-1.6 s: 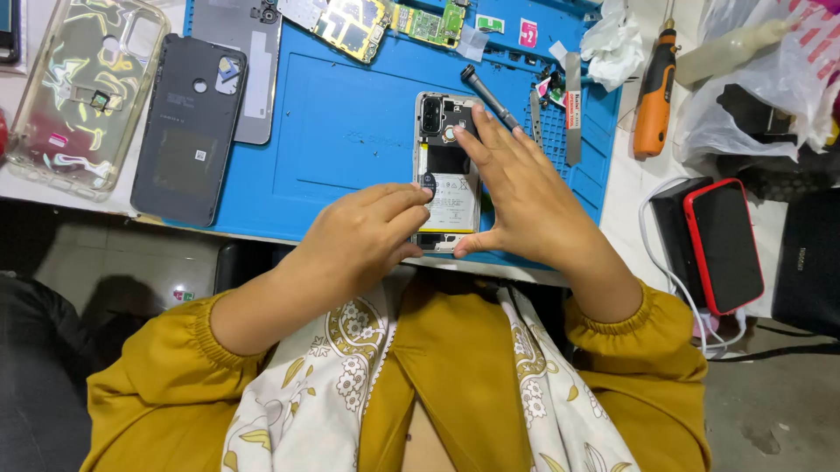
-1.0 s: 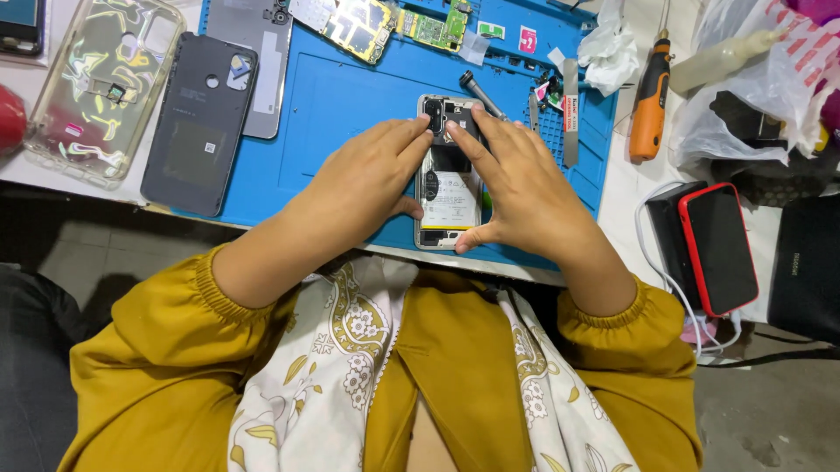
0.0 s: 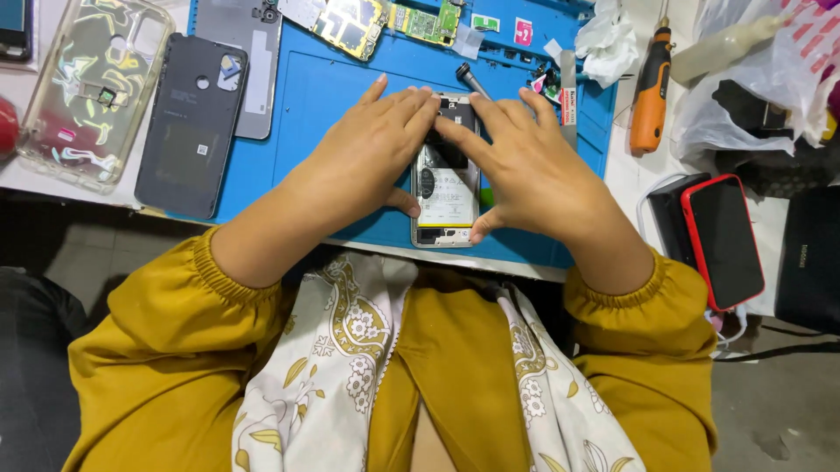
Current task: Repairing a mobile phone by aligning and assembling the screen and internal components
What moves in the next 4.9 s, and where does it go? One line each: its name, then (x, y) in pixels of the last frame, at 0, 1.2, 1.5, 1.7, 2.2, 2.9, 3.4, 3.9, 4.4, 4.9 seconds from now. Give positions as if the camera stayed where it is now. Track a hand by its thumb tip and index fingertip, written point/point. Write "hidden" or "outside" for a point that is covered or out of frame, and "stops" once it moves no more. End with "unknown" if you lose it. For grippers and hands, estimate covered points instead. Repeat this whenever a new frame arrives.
left hand: (407, 223)/(437, 101) (419, 251)/(457, 112) (409, 246)/(457, 112) (410, 241)/(425, 112) (428, 256)/(441, 148) (415, 225)/(422, 94) (426, 237)/(426, 190) (415, 248)/(409, 255) (408, 255)/(405, 257) (408, 233)/(412, 202)
right hand: (478, 248)/(439, 117) (471, 255)/(441, 143) (465, 254)/(445, 135) (481, 244)/(476, 137) (461, 253)/(482, 147) (478, 234)/(459, 114) (451, 120)/(436, 101) (421, 105)/(406, 106) (418, 134)/(406, 136) (499, 188)/(471, 170)

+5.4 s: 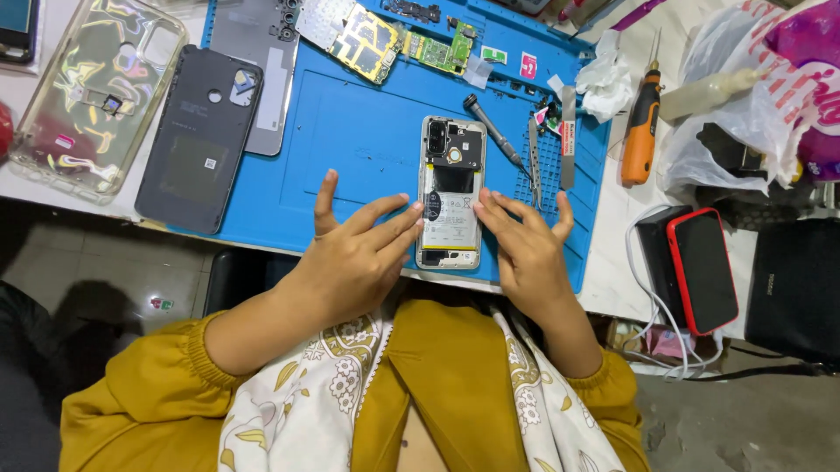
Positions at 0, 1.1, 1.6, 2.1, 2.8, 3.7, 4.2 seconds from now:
left hand: (408, 249)/(421, 225) (427, 175)/(436, 181) (440, 171)/(430, 189) (425, 154)/(424, 169) (425, 160)/(414, 173) (387, 146)/(382, 157) (373, 152)/(352, 166)
right hand: (507, 230)/(475, 207) (493, 267)/(474, 250) (494, 268)/(475, 251) (495, 269)/(475, 251) (496, 269)/(477, 253) (468, 277)/(475, 250) (416, 264)/(455, 215)

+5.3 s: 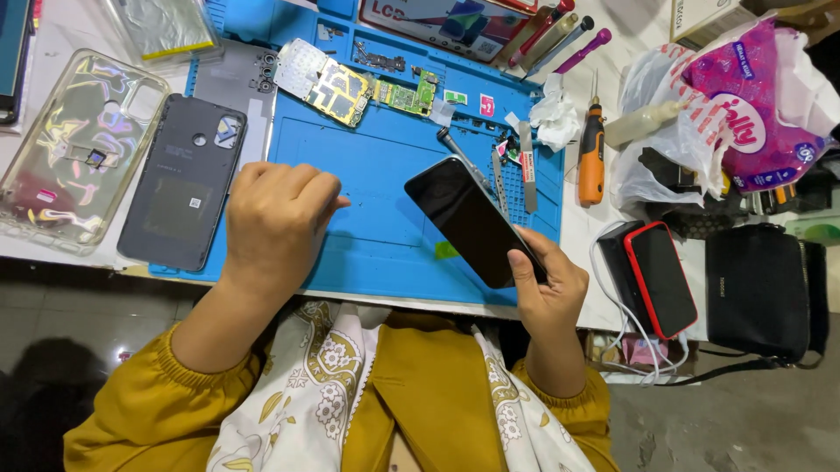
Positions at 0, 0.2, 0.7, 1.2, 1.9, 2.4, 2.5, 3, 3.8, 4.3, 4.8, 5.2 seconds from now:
smartphone with back cover removed: (475, 223) (464, 237) (442, 254) (431, 248) (434, 256) (434, 255) (432, 252) (422, 254) (434, 240) (433, 243) (446, 253) (448, 250)
left hand: (346, 187)/(325, 202) (334, 190)/(352, 193) (419, 249)/(426, 239) (421, 242)/(424, 239) (425, 252)/(424, 247) (428, 248)/(425, 251) (424, 245)/(425, 243) (419, 247)/(413, 248) (403, 223)/(398, 221) (400, 228)/(407, 228) (437, 247)/(439, 246) (447, 235)/(439, 254)
right hand: (515, 250)/(518, 231) (508, 265)/(508, 247) (461, 264)/(454, 251) (436, 245)/(436, 241) (440, 251)/(444, 250) (441, 252)/(444, 254) (442, 251)/(445, 248) (428, 247)/(428, 251) (469, 244)/(479, 245) (457, 246)/(457, 238) (457, 254)/(461, 248) (453, 252)/(453, 254)

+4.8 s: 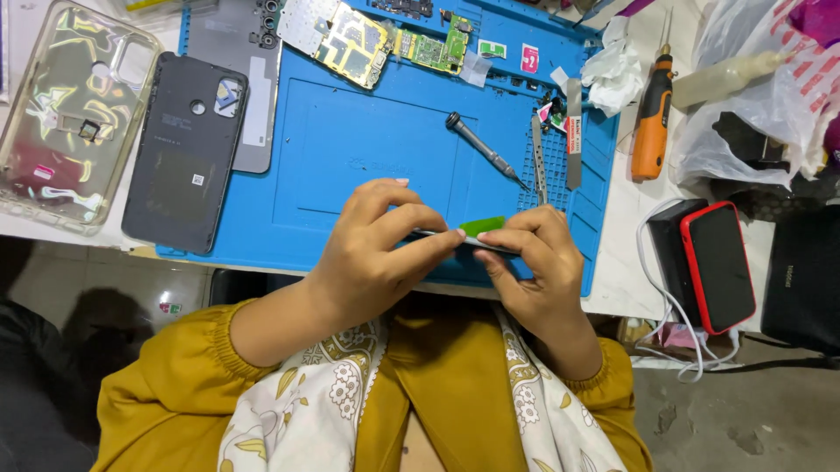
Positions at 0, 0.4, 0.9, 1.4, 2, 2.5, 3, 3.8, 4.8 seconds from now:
smartphone with back cover removed: (466, 243) (469, 239) (438, 240) (433, 239) (426, 242) (456, 215) (462, 251) (468, 249) (467, 263)
left hand: (455, 240)/(458, 238) (468, 227)/(457, 248) (407, 256)/(402, 239) (396, 236)/(398, 249) (389, 239)/(399, 248) (274, 231)/(294, 248) (427, 287)/(424, 251) (440, 254)/(437, 255) (462, 289)/(439, 285)
right hand: (478, 245)/(483, 237) (475, 241)/(475, 244) (472, 263)/(475, 245) (475, 253)/(459, 254) (460, 270)/(447, 231) (487, 239)/(473, 232) (502, 260)/(513, 254) (489, 246)/(494, 253) (462, 273)/(460, 274)

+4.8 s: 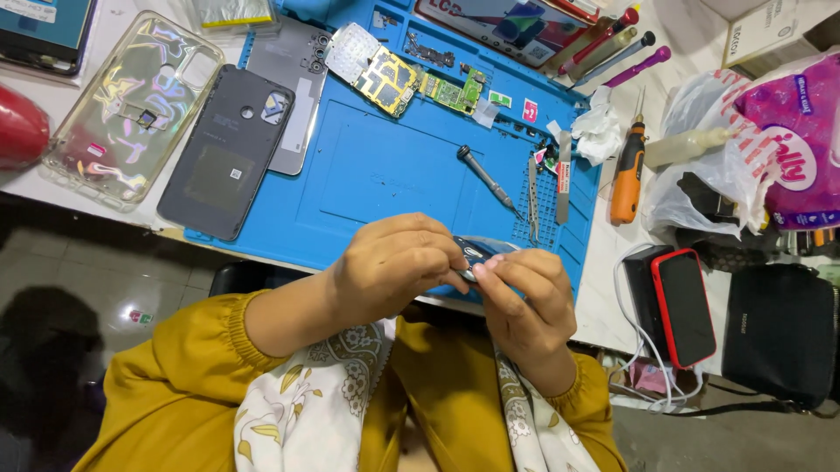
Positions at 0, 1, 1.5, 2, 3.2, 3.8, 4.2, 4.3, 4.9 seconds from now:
smartphone with back cover removed: (480, 257) (533, 271) (545, 267) (544, 256) (533, 240) (523, 229) (630, 210) (632, 212) (633, 222)
left hand: (479, 274)/(458, 271) (507, 246)/(508, 263) (525, 260)/(547, 254) (546, 270)/(549, 273) (536, 249)/(529, 255) (508, 225)/(508, 211) (388, 187)/(383, 185) (377, 191)/(366, 195) (402, 213)/(401, 224)
right hand: (473, 270)/(471, 269) (531, 301)/(545, 290) (539, 278)/(560, 272) (528, 273)/(541, 278) (525, 256)/(521, 259) (521, 229)/(540, 212) (647, 221)/(647, 206) (651, 217)/(643, 208) (645, 223)/(629, 213)

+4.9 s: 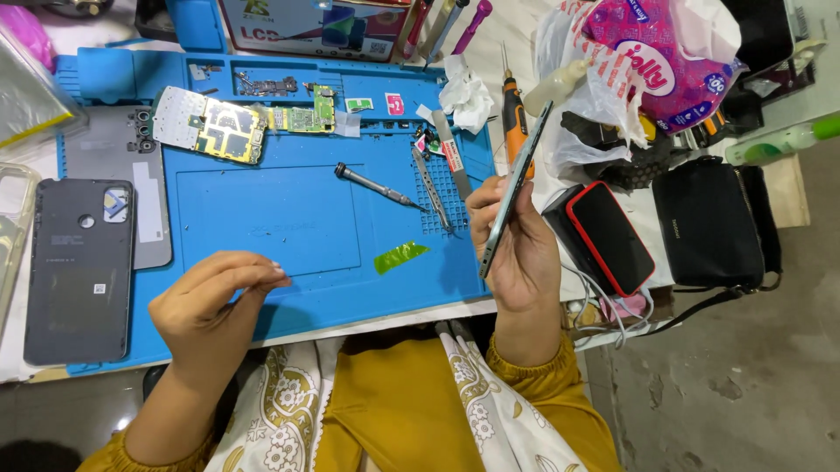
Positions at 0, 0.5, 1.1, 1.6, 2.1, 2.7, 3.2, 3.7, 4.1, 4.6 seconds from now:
smartphone with back cover removed: (516, 189) (511, 192) (450, 217) (402, 220) (389, 221) (408, 230) (410, 230) (423, 245) (427, 252) (393, 281)
left hand: (278, 267)/(279, 279) (290, 267)/(280, 258) (267, 278)/(238, 292) (336, 240)/(335, 209) (345, 233)/(345, 229) (355, 213)/(358, 214) (381, 227)/(368, 226) (410, 272)/(393, 249) (387, 280)/(392, 277) (341, 272)/(347, 294)
right hand: (526, 185)/(509, 181) (518, 190)/(519, 175) (465, 207)/(456, 212) (417, 228)/(420, 193) (398, 232)/(403, 197) (461, 204)/(432, 190) (456, 234)/(443, 200) (466, 246)/(454, 217) (465, 239)/(447, 213) (426, 282)/(443, 261)

